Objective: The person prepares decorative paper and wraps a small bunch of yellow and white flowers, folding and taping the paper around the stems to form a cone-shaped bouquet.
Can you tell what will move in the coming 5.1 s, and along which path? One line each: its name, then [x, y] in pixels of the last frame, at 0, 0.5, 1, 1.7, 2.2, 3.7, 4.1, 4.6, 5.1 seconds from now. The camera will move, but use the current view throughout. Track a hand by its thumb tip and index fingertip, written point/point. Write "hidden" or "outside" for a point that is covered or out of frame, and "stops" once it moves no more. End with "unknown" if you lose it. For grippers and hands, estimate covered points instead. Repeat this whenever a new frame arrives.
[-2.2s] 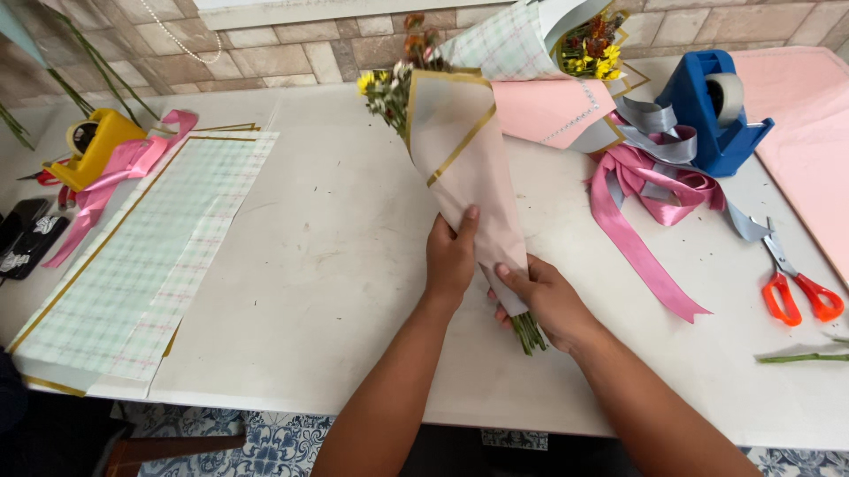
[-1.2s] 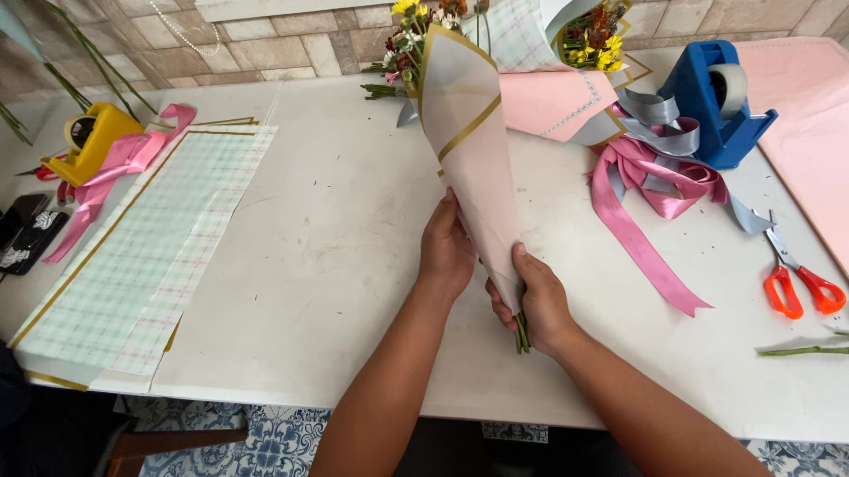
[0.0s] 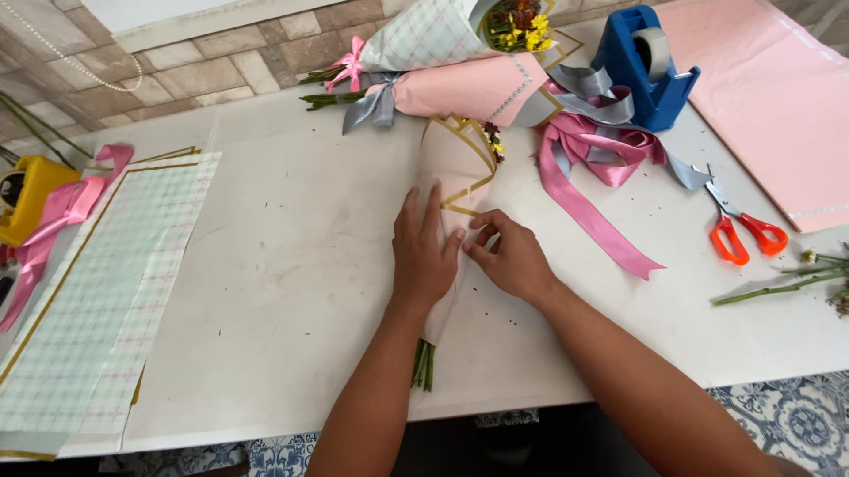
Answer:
left hand: [460, 229]/[429, 188] [461, 234]/[462, 199] [460, 233]/[463, 198] [460, 235]/[461, 199] [461, 234]/[461, 198] [449, 231]/[418, 206] [446, 234]/[419, 207] [447, 232]/[429, 207] [465, 245]/[431, 214]
right hand: [471, 245]/[477, 228] [686, 63]/[690, 69] [678, 55]/[686, 57] [688, 87]/[688, 92] [684, 81]/[683, 88] [434, 223]/[419, 198] [440, 217]/[432, 203] [438, 204]/[451, 193] [464, 222]/[470, 207]

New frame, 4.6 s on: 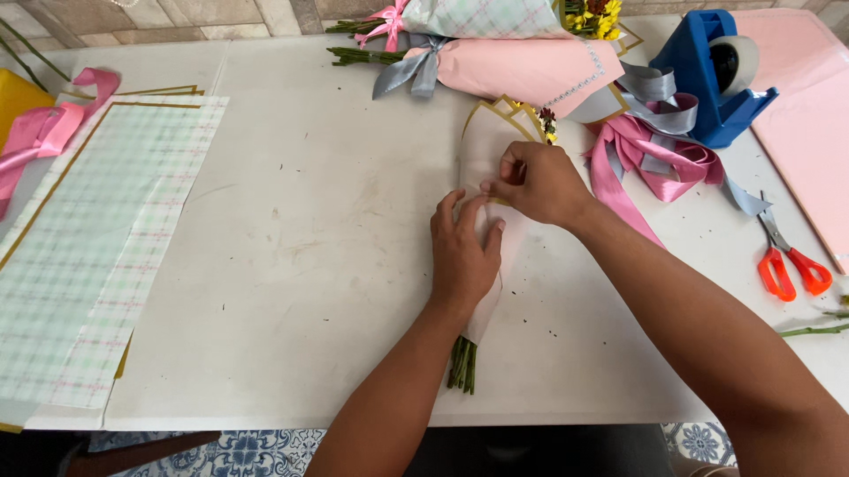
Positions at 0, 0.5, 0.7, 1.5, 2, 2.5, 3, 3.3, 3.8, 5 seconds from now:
flower bouquet in translucent gold-edged wrap: [488, 223] [495, 223] [504, 217] [469, 126] [391, 131] [356, 139] [390, 136] [402, 133] [438, 98] [495, 196]
left hand: [501, 226]/[483, 196] [526, 245]/[486, 204] [530, 263]/[471, 193] [500, 217]/[441, 162] [472, 174]/[433, 154] [441, 182]/[427, 156] [508, 214]/[490, 187] [528, 229]/[511, 197] [543, 223]/[523, 199] [529, 247]/[503, 194]
right hand: [492, 194]/[507, 183] [520, 219]/[530, 202] [563, 204]/[570, 201] [480, 313]/[465, 270] [483, 287]/[484, 257] [492, 260]/[503, 266] [496, 267]/[515, 229] [506, 261]/[511, 223] [505, 253]/[504, 232] [564, 301]/[562, 297]

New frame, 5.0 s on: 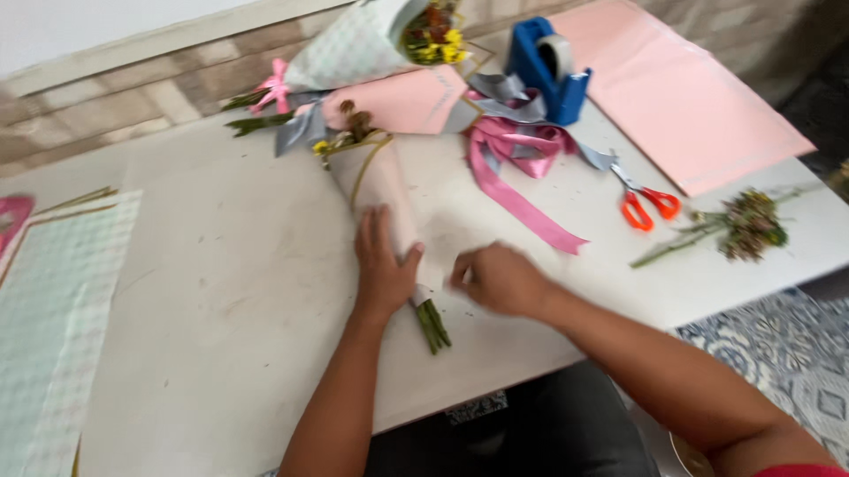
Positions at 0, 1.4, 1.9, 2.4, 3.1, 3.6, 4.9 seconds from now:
flower bouquet in translucent gold-edged wrap: [382, 212] [386, 209] [357, 204] [306, 198] [338, 177] stops
pink wrapping paper with silver dotted border: [677, 93] [716, 46] [590, 84] [377, 149] [452, 329] [476, 327] [465, 300]
left hand: [423, 247]/[388, 208] [442, 269]/[383, 215] [320, 286]/[308, 227] [271, 224]/[278, 189] [215, 298]/[262, 311] [271, 370]/[274, 366] [242, 366]/[211, 361]
right hand: [454, 283]/[458, 280] [747, 29]/[749, 36] unknown

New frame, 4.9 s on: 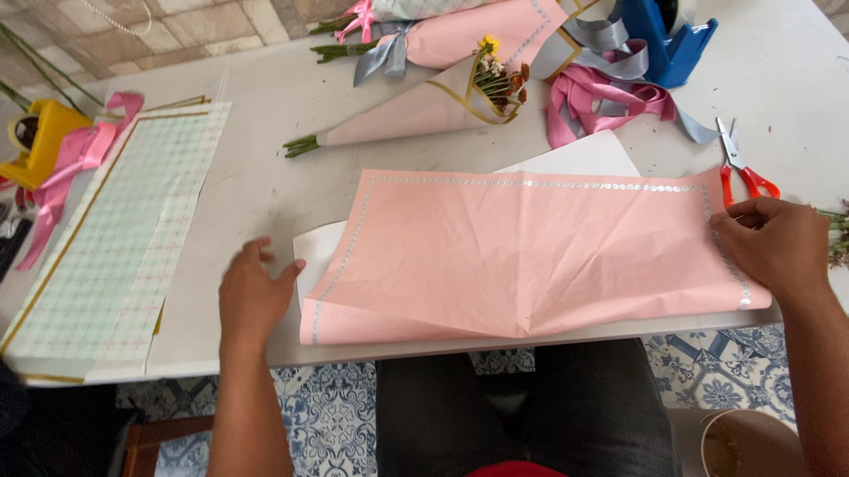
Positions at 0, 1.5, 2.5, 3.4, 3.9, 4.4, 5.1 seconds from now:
pink wrapping paper with silver dotted border: [524, 252] [520, 243] [532, 240] [513, 246] [506, 242] stops
left hand: [309, 266]/[284, 256] [529, 317]/[522, 255] [401, 303]/[380, 251] [415, 321]/[407, 273] [399, 312]/[377, 265] [474, 314]/[466, 263] [332, 149]/[332, 130]
right hand: [721, 219]/[728, 219] [672, 348]/[707, 275] [546, 374]/[549, 296] [549, 373]/[565, 292] [641, 359]/[672, 282] [541, 359]/[550, 278] [536, 356]/[546, 278]

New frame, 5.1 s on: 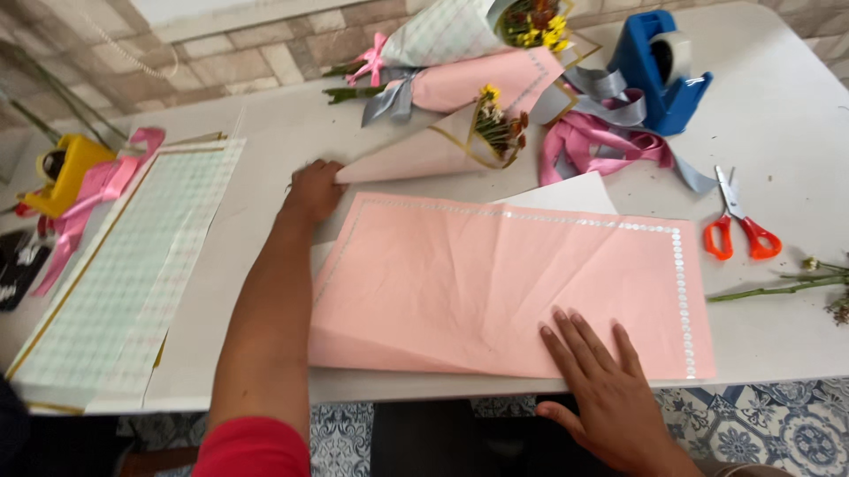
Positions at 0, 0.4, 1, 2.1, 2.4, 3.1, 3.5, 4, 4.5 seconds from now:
flower bouquet in translucent gold-edged wrap: [431, 150] [408, 135] [560, 202] [485, 247] [483, 247] [482, 248] [493, 287] [483, 265] [486, 264]
pink wrapping paper with silver dotted border: [504, 285] [508, 289] [486, 302] [504, 290] [502, 286] [539, 303] [554, 272] [536, 253] [533, 254]
left hand: [341, 183]/[342, 165] [305, 207]/[309, 203] [497, 351]/[516, 358] [410, 373]/[421, 331] [327, 366]/[354, 329] [405, 223]/[418, 219] [558, 183]/[575, 173] [536, 355]/[505, 286] [494, 362]/[483, 304]
right hand: [534, 405]/[544, 327] [538, 409]/[550, 332] [541, 331]/[512, 291] [478, 303]/[523, 250] [474, 305]/[512, 255] [473, 311]/[500, 274] [524, 331]/[508, 319] [513, 304]/[529, 315] [550, 274]/[564, 285]

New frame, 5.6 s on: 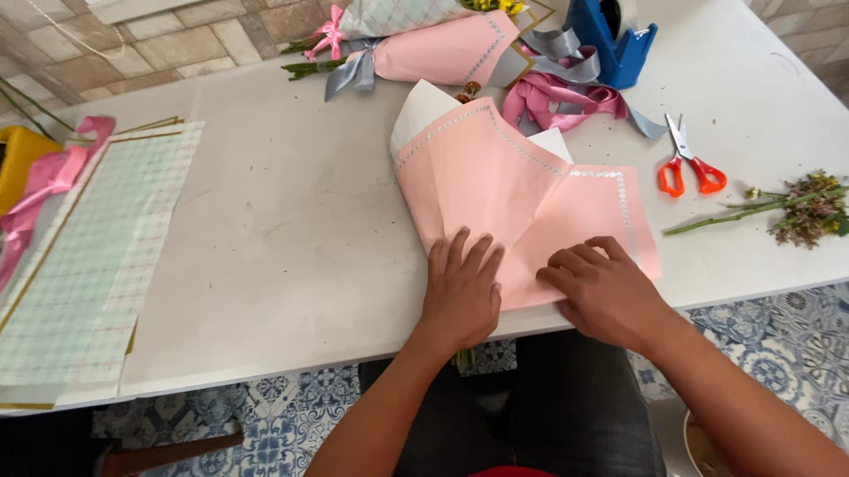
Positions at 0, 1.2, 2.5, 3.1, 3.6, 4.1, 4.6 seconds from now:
flower bouquet in translucent gold-edged wrap: [464, 212] [443, 205] [441, 221] [452, 214] [458, 203] [458, 200] [441, 199]
pink wrapping paper with silver dotted border: [511, 199] [456, 165] [439, 195] [445, 188] [447, 180] [452, 173] [431, 175]
left hand: [498, 285]/[501, 251] [462, 284]/[470, 249] [415, 262]/[398, 263] [436, 254]/[435, 254] [434, 240]/[436, 243] [434, 235]/[425, 225] [421, 212]/[439, 230]
right hand: [557, 306]/[546, 277] [423, 254]/[423, 258] [452, 284]/[469, 283] [461, 277]/[472, 259] [472, 262]/[464, 260] [471, 262]/[466, 254] [461, 261]/[462, 250]

